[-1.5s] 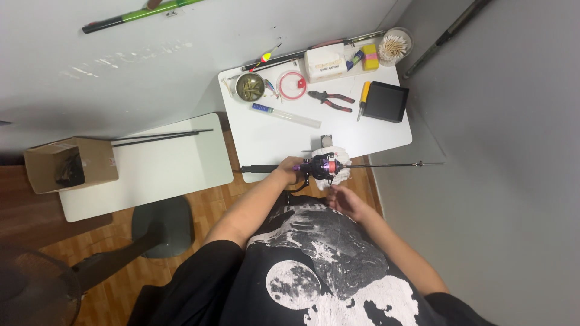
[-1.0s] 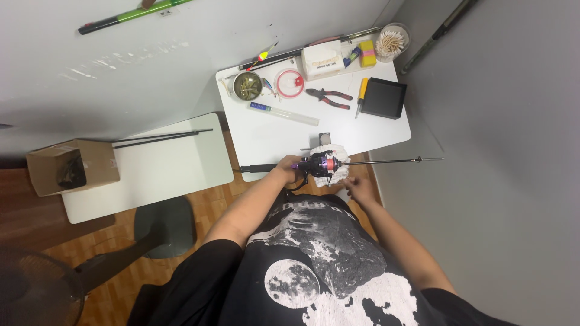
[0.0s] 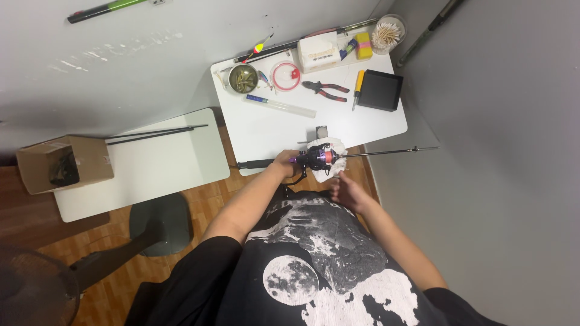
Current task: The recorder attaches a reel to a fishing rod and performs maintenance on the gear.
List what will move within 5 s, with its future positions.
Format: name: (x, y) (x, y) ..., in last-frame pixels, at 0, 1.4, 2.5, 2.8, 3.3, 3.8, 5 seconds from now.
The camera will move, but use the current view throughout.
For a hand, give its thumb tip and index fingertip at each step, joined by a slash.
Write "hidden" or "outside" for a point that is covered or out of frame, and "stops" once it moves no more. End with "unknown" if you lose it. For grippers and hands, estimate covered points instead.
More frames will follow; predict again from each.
right hand: (340, 170)/(333, 180) (310, 181)/(311, 193) (341, 166)/(341, 176) (337, 168)/(338, 170) (334, 169)/(335, 171) (334, 170)/(335, 170) (320, 169)/(322, 175)

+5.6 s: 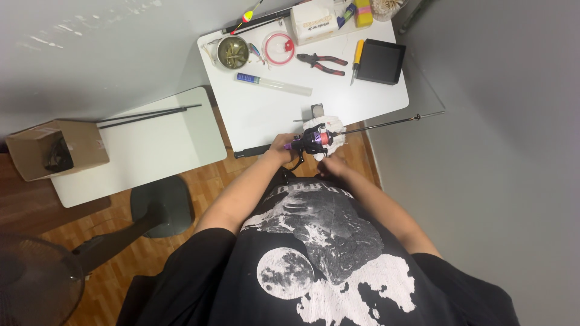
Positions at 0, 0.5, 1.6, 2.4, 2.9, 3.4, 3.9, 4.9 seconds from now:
yellow-handled screwdriver: (357, 58) (357, 58) (357, 58) (357, 58) (357, 58) (354, 44) (342, 66) (330, 105)
fishing rod with black and purple spinning reel: (314, 140) (313, 135) (300, 138) (299, 143) (304, 135) (299, 132) (296, 131) (289, 137)
left hand: (298, 148)/(304, 142) (277, 148)/(275, 137) (268, 152)/(267, 149) (275, 150)/(273, 145) (279, 145)/(276, 139) (277, 141)/(275, 139) (273, 139)/(271, 138) (276, 132)/(278, 124)
right hand: (321, 160)/(317, 167) (348, 156)/(344, 147) (319, 138)/(318, 126) (315, 133)/(313, 121) (345, 81)/(350, 69) (350, 71)/(350, 54) (342, 78)/(344, 60) (328, 114)/(323, 102)

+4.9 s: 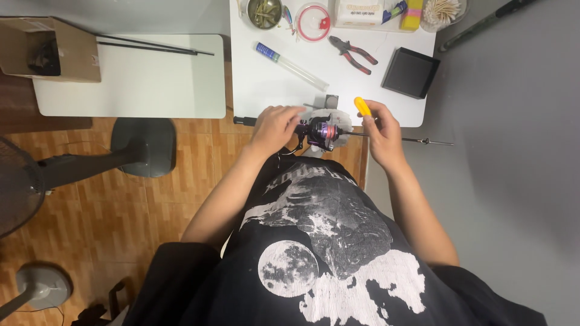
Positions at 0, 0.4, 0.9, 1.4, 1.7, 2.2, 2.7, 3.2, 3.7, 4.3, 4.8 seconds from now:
yellow-handled screwdriver: (364, 110) (325, 133) (260, 116) (264, 124) (262, 125) (265, 126) (267, 127) stops
left hand: (300, 118)/(305, 111) (314, 151)/(321, 132) (245, 119)/(247, 114) (252, 126)/(254, 122) (250, 125)/(253, 122) (252, 126)/(254, 123) (253, 126)/(256, 125) (253, 127)/(256, 126) (256, 126)/(259, 124) stops
right hand: (363, 118)/(360, 105) (324, 139)/(322, 121) (325, 131)/(324, 115) (339, 117)/(327, 126) (344, 119)/(332, 123) (353, 138)/(344, 122) (334, 126)/(329, 115) (309, 139)/(308, 124) stops

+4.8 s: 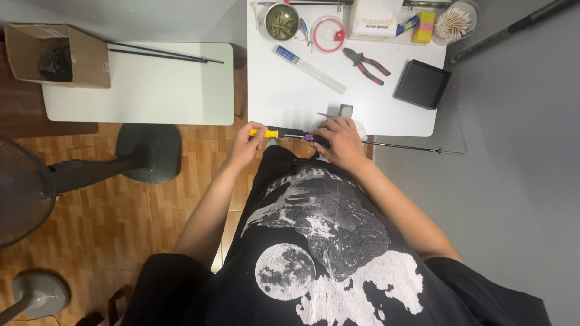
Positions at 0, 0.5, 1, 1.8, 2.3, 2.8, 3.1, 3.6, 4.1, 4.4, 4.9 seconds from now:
left hand: (264, 130)/(266, 131) (264, 128)/(266, 130) (266, 128)/(268, 131) (266, 128)/(269, 131) (268, 126)/(269, 131) (269, 122)/(267, 133) (269, 123)/(265, 137) (262, 128)/(265, 127) (264, 128)/(264, 130) (265, 120)/(263, 130) (264, 117)/(261, 136)

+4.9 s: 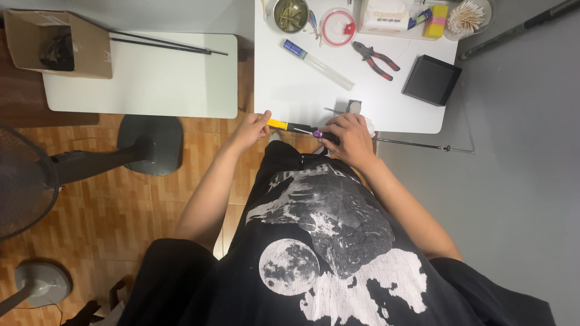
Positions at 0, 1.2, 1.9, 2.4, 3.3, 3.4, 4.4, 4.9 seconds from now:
left hand: (270, 111)/(266, 130) (270, 120)/(266, 127) (273, 119)/(273, 126) (271, 125)/(270, 128) (268, 129)/(270, 127) (268, 128)/(271, 126) (273, 126)/(270, 125) (272, 125)/(268, 132)

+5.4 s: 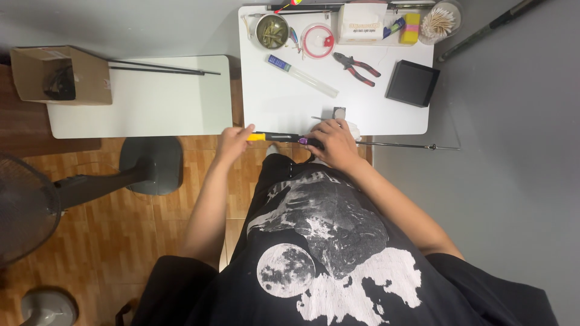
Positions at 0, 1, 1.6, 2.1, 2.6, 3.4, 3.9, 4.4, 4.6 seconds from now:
yellow-handled screwdriver: (263, 137) (370, 138) (359, 140) (357, 142) (355, 145) hidden hidden hidden hidden
fishing rod with black and purple spinning reel: (317, 142) (327, 137) (327, 136) (326, 134) (326, 133) (328, 132) (328, 132) (320, 138) (323, 141)
left hand: (253, 127)/(252, 142) (291, 141)/(292, 135) (294, 137)/(294, 135) (295, 134)/(293, 133) (292, 131)/(291, 129) (328, 138)/(327, 134) (323, 149)/(318, 146) (305, 146)/(305, 134) (306, 147)/(306, 136)
right hand: (308, 148)/(308, 137) (386, 124)/(372, 128) (370, 126)/(357, 132) (368, 129)/(355, 134) (366, 130)/(353, 136) (332, 139)/(332, 136) (327, 150)/(327, 148) (336, 145)/(332, 149) (337, 146)/(335, 154)

